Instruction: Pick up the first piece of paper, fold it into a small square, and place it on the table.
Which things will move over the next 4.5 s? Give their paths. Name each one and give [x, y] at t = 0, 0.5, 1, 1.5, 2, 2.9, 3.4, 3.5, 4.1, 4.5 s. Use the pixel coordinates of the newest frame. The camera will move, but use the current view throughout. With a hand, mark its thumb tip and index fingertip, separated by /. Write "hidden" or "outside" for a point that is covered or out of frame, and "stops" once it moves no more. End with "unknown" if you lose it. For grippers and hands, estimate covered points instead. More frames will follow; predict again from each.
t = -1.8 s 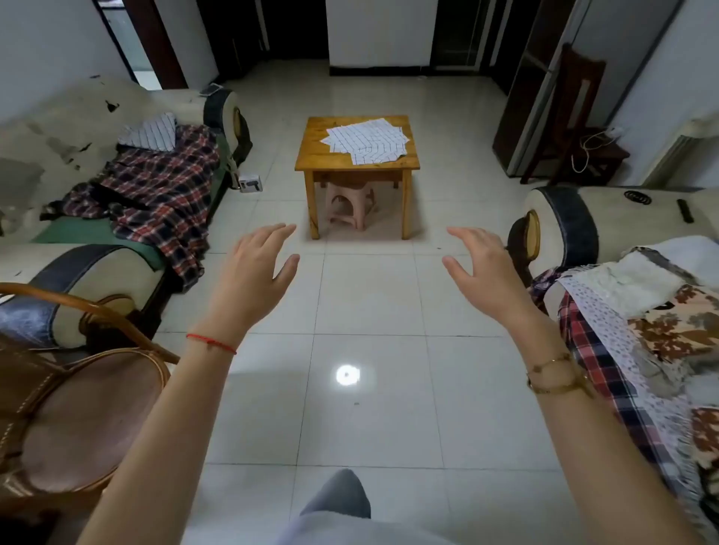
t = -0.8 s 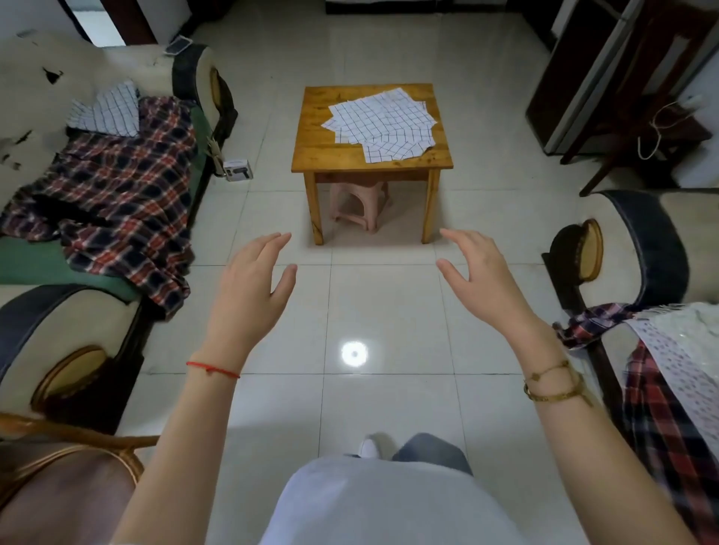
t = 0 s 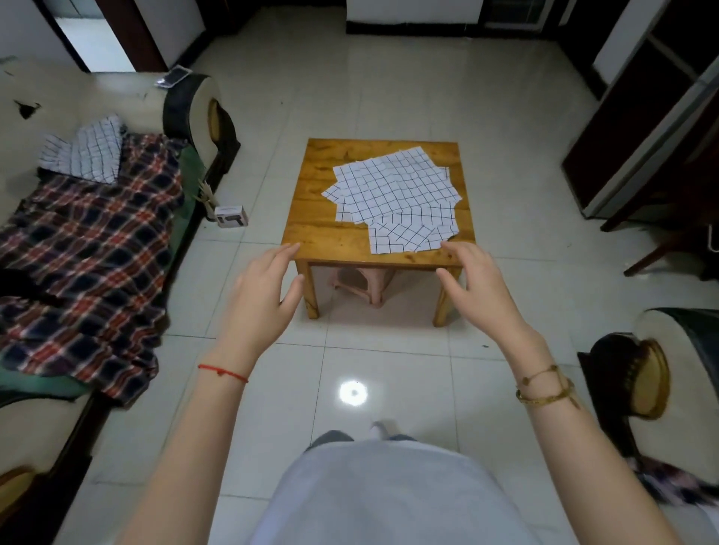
white grid-patterned sheet: [393, 183] [393, 183] [393, 183] [393, 183] [391, 184] [391, 161] [388, 157] [389, 151] [378, 134] [371, 129]
left hand: [300, 275]/[295, 245] [319, 192]/[318, 173] [320, 154]/[325, 139] [335, 179]/[340, 169] [341, 202]/[348, 194] [371, 161]/[370, 165] [360, 129]/[360, 130] [356, 119]/[355, 120] [331, 77]/[329, 79] [319, 58]/[320, 58]
right hand: [440, 268]/[443, 243] [407, 200]/[410, 186] [379, 161]/[385, 155] [363, 191]/[367, 186] [357, 217]/[363, 209] [377, 160]/[382, 156] [403, 111]/[401, 115] [408, 103]/[406, 107] [428, 75]/[425, 79] [435, 65]/[432, 68]

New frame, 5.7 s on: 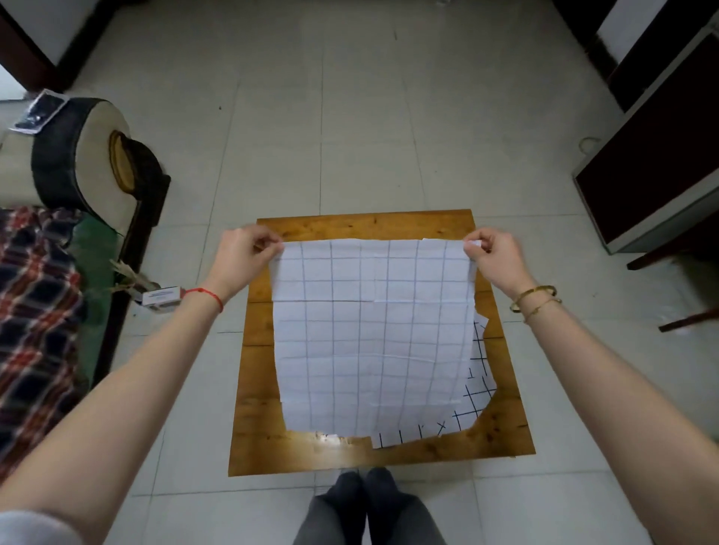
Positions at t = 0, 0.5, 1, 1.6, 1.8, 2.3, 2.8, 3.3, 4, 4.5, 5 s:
white grid-patterned sheet: [373, 337] [367, 341] [358, 351] [359, 364] [361, 364] [361, 365] [372, 351] stops
left hand: [280, 245]/[280, 246] [288, 272]/[289, 273] [282, 336]/[283, 337] [288, 389]/[296, 388] [289, 374]/[300, 369] [314, 345]/[315, 323] [320, 348]/[315, 326] [318, 342]/[310, 318] [324, 341]/[311, 316] [319, 337]/[306, 317] [324, 354]/[306, 351]
right hand: [468, 245]/[462, 245] [459, 273]/[445, 266] [440, 326]/[431, 319] [420, 392]/[417, 385] [431, 363]/[430, 367] [421, 329]/[424, 340] [434, 302]/[438, 307] [334, 336]/[332, 316] [394, 326]/[400, 306] [403, 329]/[409, 311] [376, 356]/[376, 333]

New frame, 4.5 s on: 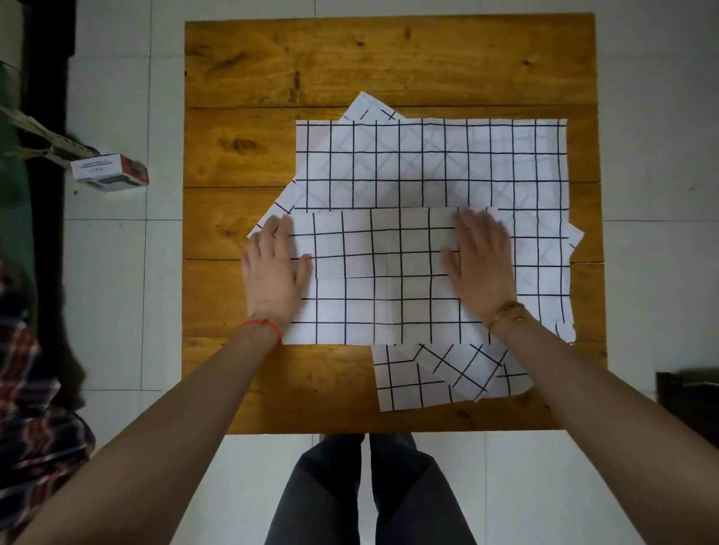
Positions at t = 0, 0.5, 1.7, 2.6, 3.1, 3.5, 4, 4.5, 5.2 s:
left hand: [306, 255]/[284, 220] [314, 280]/[287, 274] [416, 311]/[395, 259] [347, 275]/[341, 230] [353, 271]/[342, 224] [353, 270]/[342, 224] [339, 324]/[338, 290] [336, 382]/[347, 360] [342, 292]/[333, 289]
right hand: [448, 248]/[460, 217] [398, 287]/[400, 250] [439, 273]/[426, 266] [384, 271]/[383, 243] [387, 254]/[395, 220] [406, 252]/[413, 217] [373, 279]/[364, 242] [373, 279]/[364, 242] [444, 275]/[450, 280]

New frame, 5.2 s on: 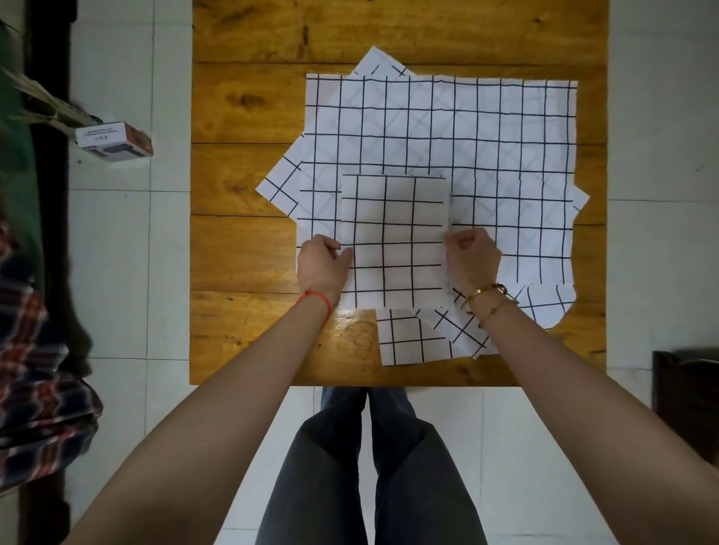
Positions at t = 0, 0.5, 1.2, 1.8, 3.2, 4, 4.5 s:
white grid-patterned sheet: [394, 242] [394, 236] [400, 256] [399, 260] [393, 260] [388, 259] [380, 244]
left hand: [347, 248]/[338, 246] [343, 239]/[331, 223] [342, 224]/[337, 228] [352, 264]/[350, 222] [344, 323]/[345, 280] [348, 278]/[329, 274] [328, 255]/[315, 255]
right hand: [448, 233]/[453, 239] [445, 226]/[455, 225] [454, 229]/[456, 239] [420, 248]/[422, 219] [406, 323]/[405, 287] [399, 221]/[402, 216] [395, 222]/[394, 221]

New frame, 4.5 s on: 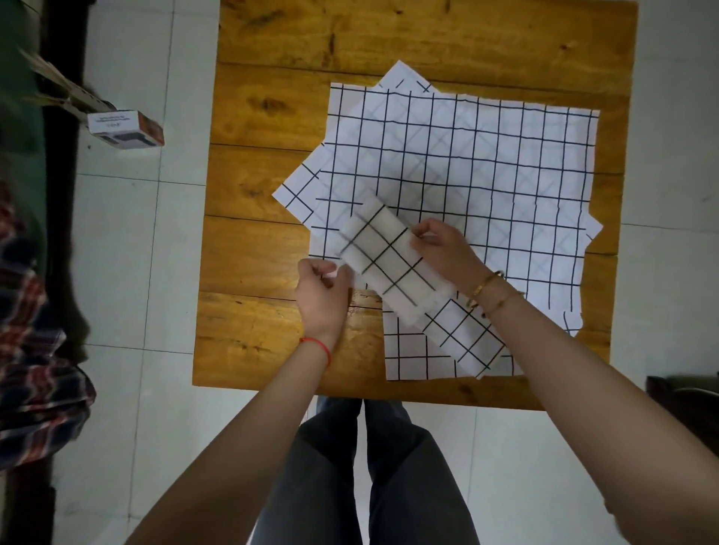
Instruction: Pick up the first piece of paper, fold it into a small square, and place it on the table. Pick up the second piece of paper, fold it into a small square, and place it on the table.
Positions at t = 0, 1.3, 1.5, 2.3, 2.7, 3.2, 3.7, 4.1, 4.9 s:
white grid-patterned sheet: [393, 260] [248, 323] [248, 324] stops
white grid-patterned sheet: [455, 196] [455, 196] [455, 196] [455, 196] [455, 196] [462, 197] [483, 198] [479, 202] [578, 183]
left hand: [342, 267]/[329, 267] [210, 344]/[210, 317] [208, 344]/[204, 319] [327, 287]/[339, 256] [325, 285]/[339, 258] [348, 276]/[348, 272] [392, 286]/[386, 247] [484, 226]/[460, 214] unknown
right hand: [411, 240]/[410, 239] [276, 325]/[279, 329] [278, 325]/[282, 329] [412, 295]/[421, 277] [426, 284]/[427, 277] [399, 298]/[413, 270] [439, 264]/[439, 267] [559, 235]/[583, 215] unknown

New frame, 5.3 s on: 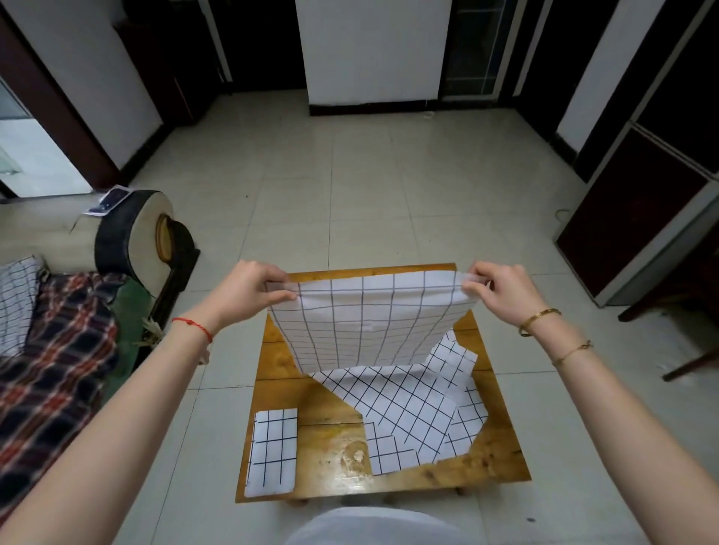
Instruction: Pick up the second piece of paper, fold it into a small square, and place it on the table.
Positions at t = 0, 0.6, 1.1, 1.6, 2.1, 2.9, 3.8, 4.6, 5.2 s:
white grid-patterned sheet: [371, 321] [372, 320] [361, 350] [360, 338] [360, 347] [356, 333] [366, 368] [361, 378] [361, 371]
left hand: [298, 296]/[295, 288] [298, 273]/[297, 275] [300, 271]/[301, 271] [303, 280]/[302, 278] [302, 303]/[304, 300] [292, 280]/[294, 280] [314, 390]/[318, 387] [310, 331]/[307, 336] [310, 329]/[310, 334]
right hand: [466, 284]/[476, 290] [460, 264]/[466, 270] [427, 265]/[424, 268] [421, 276]/[417, 277] [422, 298]/[418, 302] [428, 279]/[425, 278] [425, 362]/[415, 366] [389, 331]/[403, 338] [400, 325]/[400, 321]

